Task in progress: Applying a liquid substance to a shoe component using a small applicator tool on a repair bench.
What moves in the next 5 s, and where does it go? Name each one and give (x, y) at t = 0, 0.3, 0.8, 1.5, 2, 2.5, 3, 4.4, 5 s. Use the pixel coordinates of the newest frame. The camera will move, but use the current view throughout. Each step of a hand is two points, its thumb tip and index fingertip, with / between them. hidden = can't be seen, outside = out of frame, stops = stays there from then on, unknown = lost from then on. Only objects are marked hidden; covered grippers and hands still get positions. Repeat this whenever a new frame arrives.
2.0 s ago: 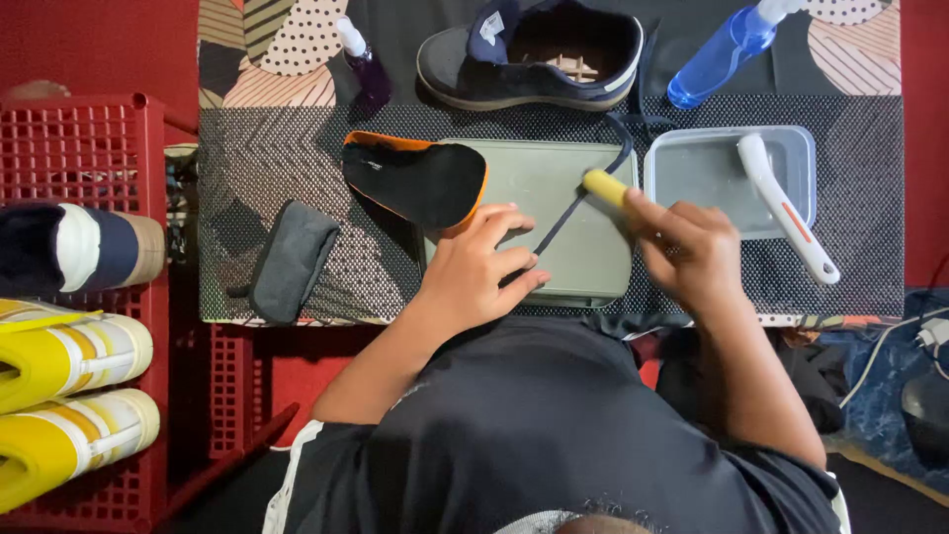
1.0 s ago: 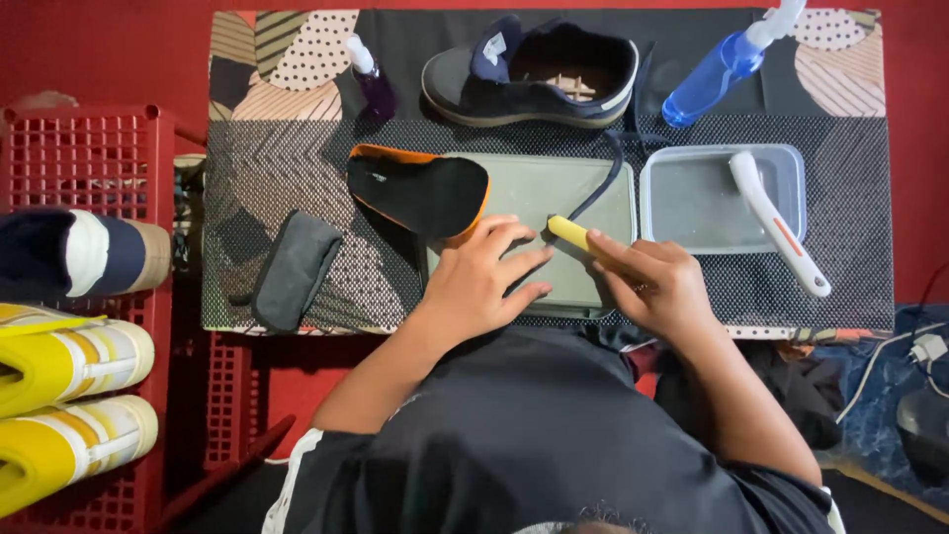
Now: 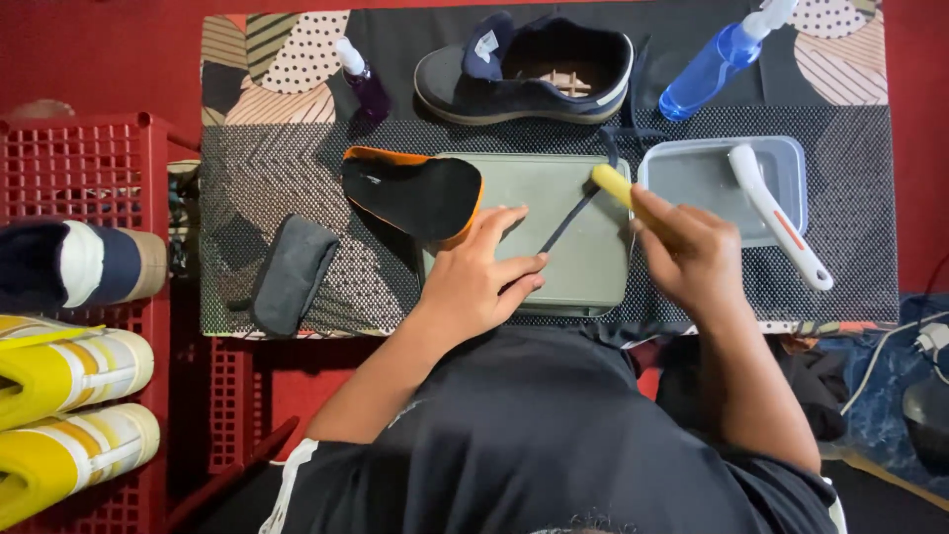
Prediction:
yellow-handled small brush: (632, 199) (636, 200) (587, 260) (584, 265) (645, 190) (617, 219) (591, 233) (702, 244) (699, 250)
navy shoelace: (587, 197) (588, 201) (594, 193) (594, 189) (589, 194) (604, 182) (596, 187) (603, 199) (601, 201)
left hand: (542, 278)/(540, 265) (543, 278)/(541, 261) (544, 276)/(541, 261) (541, 278)/(533, 268) (543, 281)/(529, 277) (544, 283)/(524, 281) (547, 287)/(520, 286) (558, 287)/(548, 245) (542, 256)/(545, 245)
right hand: (641, 227)/(635, 196) (638, 227)/(637, 196) (598, 276)/(586, 252) (594, 282)/(581, 260) (645, 216)/(644, 185) (625, 244)/(621, 218) (604, 248)/(596, 229) (692, 263)/(706, 243) (691, 268)/(707, 248)

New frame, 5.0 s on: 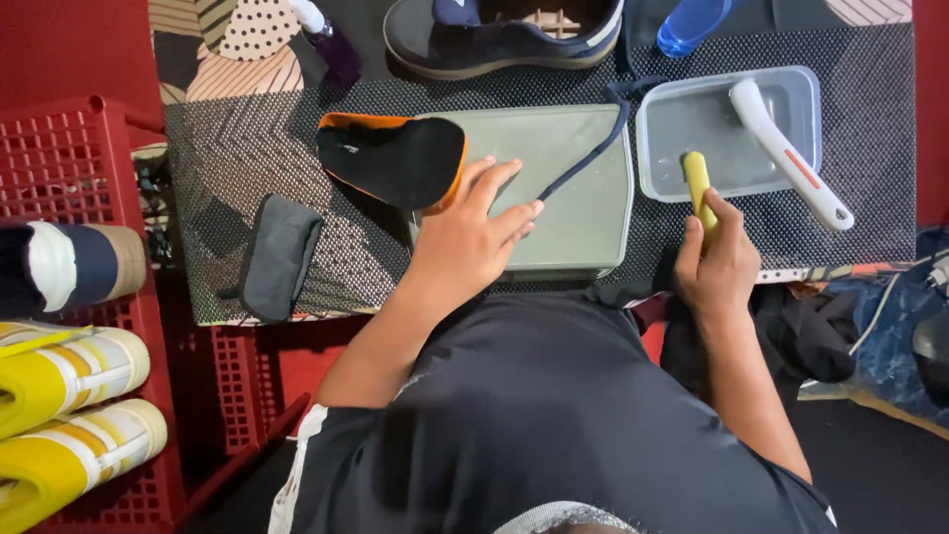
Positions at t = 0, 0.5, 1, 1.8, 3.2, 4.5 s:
yellow-handled small brush: (701, 200) (632, 210) (578, 209) (623, 151) (636, 131) (594, 188)
navy shoelace: (592, 156) (591, 153) (576, 144) (571, 158) (575, 161) (585, 150)
left hand: (531, 221)/(534, 209) (526, 225)/(530, 216) (523, 234)/(526, 224) (511, 238)/(518, 231) (505, 235)/(525, 226) (535, 255)/(541, 228)
right hand: (693, 220)/(710, 197) (640, 243)/(643, 211) (595, 236)/(581, 220) (635, 193)/(629, 163) (644, 167)/(638, 146) (613, 213)/(599, 196)

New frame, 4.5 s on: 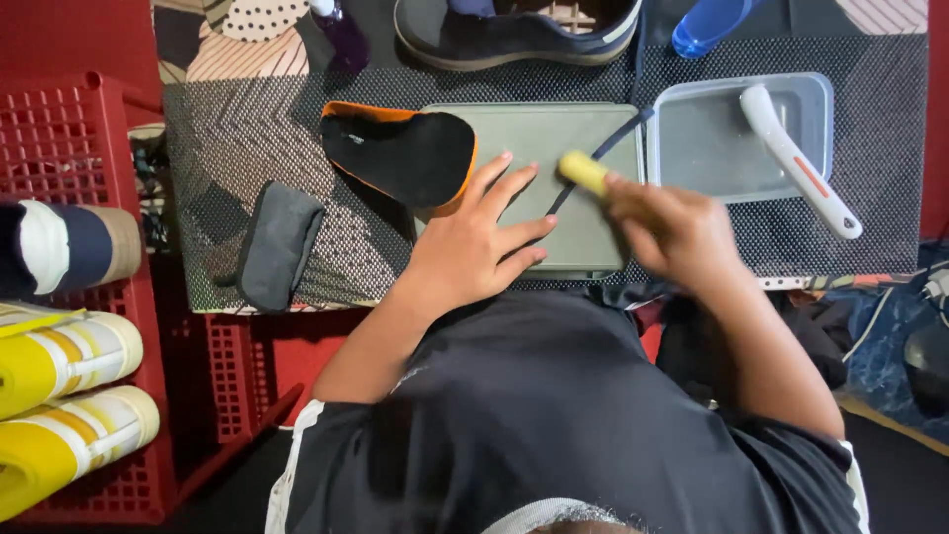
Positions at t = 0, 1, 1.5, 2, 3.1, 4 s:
yellow-handled small brush: (608, 188) (596, 203) (653, 139) (600, 197) (605, 194) (685, 137)
right hand: (626, 214)/(614, 196) (600, 232)/(593, 203) (649, 170)/(655, 139) (600, 223)/(596, 197) (614, 220)/(611, 196) (689, 171)/(695, 144)

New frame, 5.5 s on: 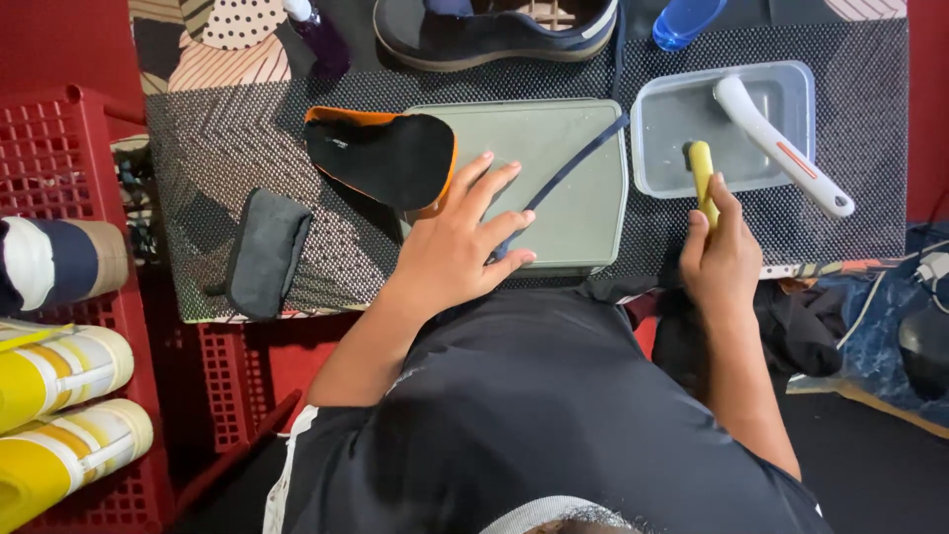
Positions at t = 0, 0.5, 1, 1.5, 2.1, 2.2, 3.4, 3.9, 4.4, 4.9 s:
yellow-handled small brush: (706, 188) (586, 205) (596, 162) (624, 135) (629, 133) (622, 135) (571, 194) (587, 193) (580, 165) (607, 139)
navy shoelace: (577, 157) (581, 155) (553, 167) (555, 161) (561, 158) (560, 158) (564, 147) (571, 148) (546, 174) (556, 164)
right hand: (696, 214)/(713, 181) (599, 238)/(594, 202) (615, 192)/(607, 169) (639, 173)/(626, 138) (644, 168)/(635, 140) (640, 177)/(634, 141) (602, 219)/(573, 190) (607, 225)/(584, 186) (599, 193)/(575, 157) (619, 168)/(595, 133)

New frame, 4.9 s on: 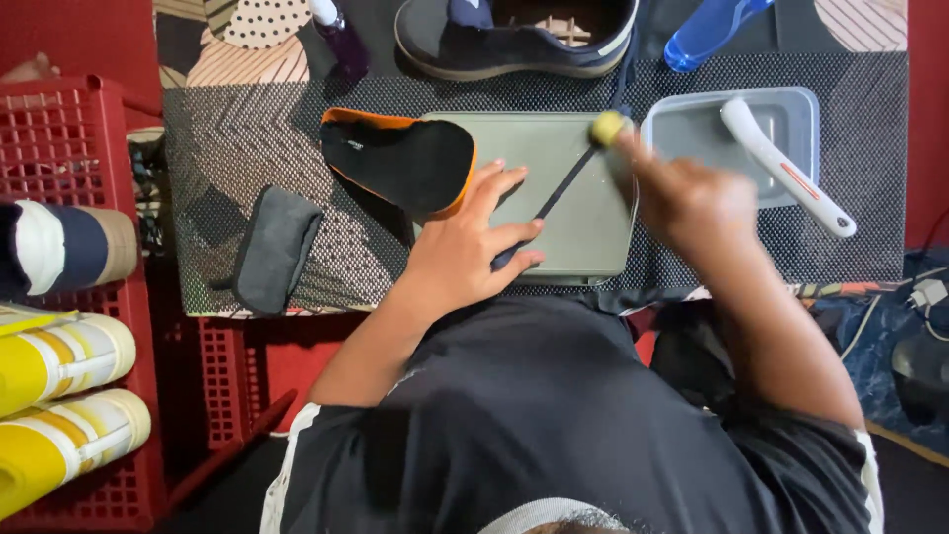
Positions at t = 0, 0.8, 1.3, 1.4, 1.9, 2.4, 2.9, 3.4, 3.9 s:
yellow-handled small brush: (626, 148) (636, 139) (645, 137) (606, 190) (574, 217) (629, 140) (643, 136) (586, 200) (569, 225)
navy shoelace: (575, 171) (579, 166) (575, 167) (594, 148) (584, 159) (575, 165) (581, 164) stops
right hand: (635, 177)/(615, 142) (651, 165)/(629, 132) (655, 167)/(646, 122) (628, 216)/(602, 189) (597, 230)/(573, 215) (651, 169)/(628, 135) (653, 165)/(631, 129) (599, 221)/(587, 221) (590, 241)/(565, 227)

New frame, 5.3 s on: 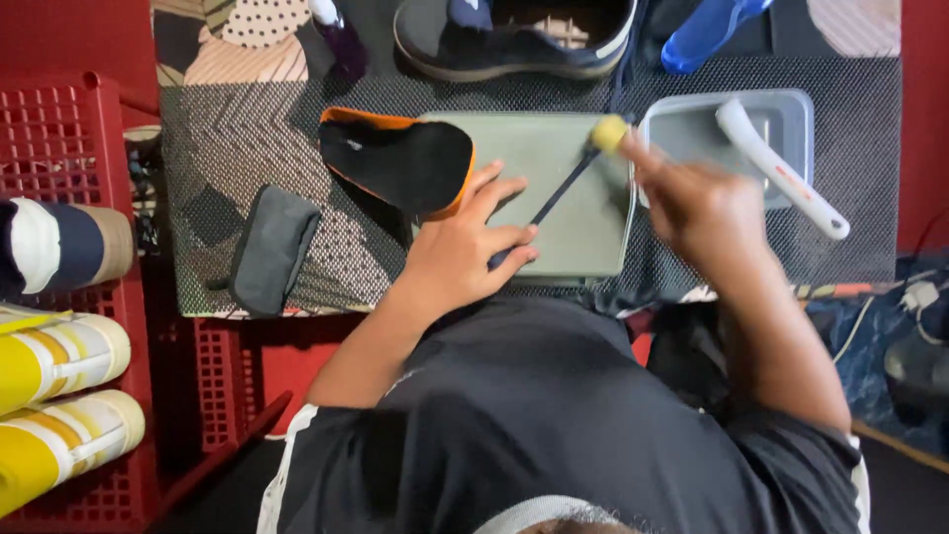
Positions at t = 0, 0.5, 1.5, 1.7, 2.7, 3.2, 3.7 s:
yellow-handled small brush: (630, 153) (570, 229) (654, 139) (585, 209) (684, 205) stops
navy shoelace: (574, 175) (579, 168) (582, 167) stops
right hand: (653, 187)/(626, 143) (591, 244)/(569, 230) (649, 179)/(636, 159) (601, 226)/(585, 212) (687, 226)/(700, 200) (728, 55)/outside unknown

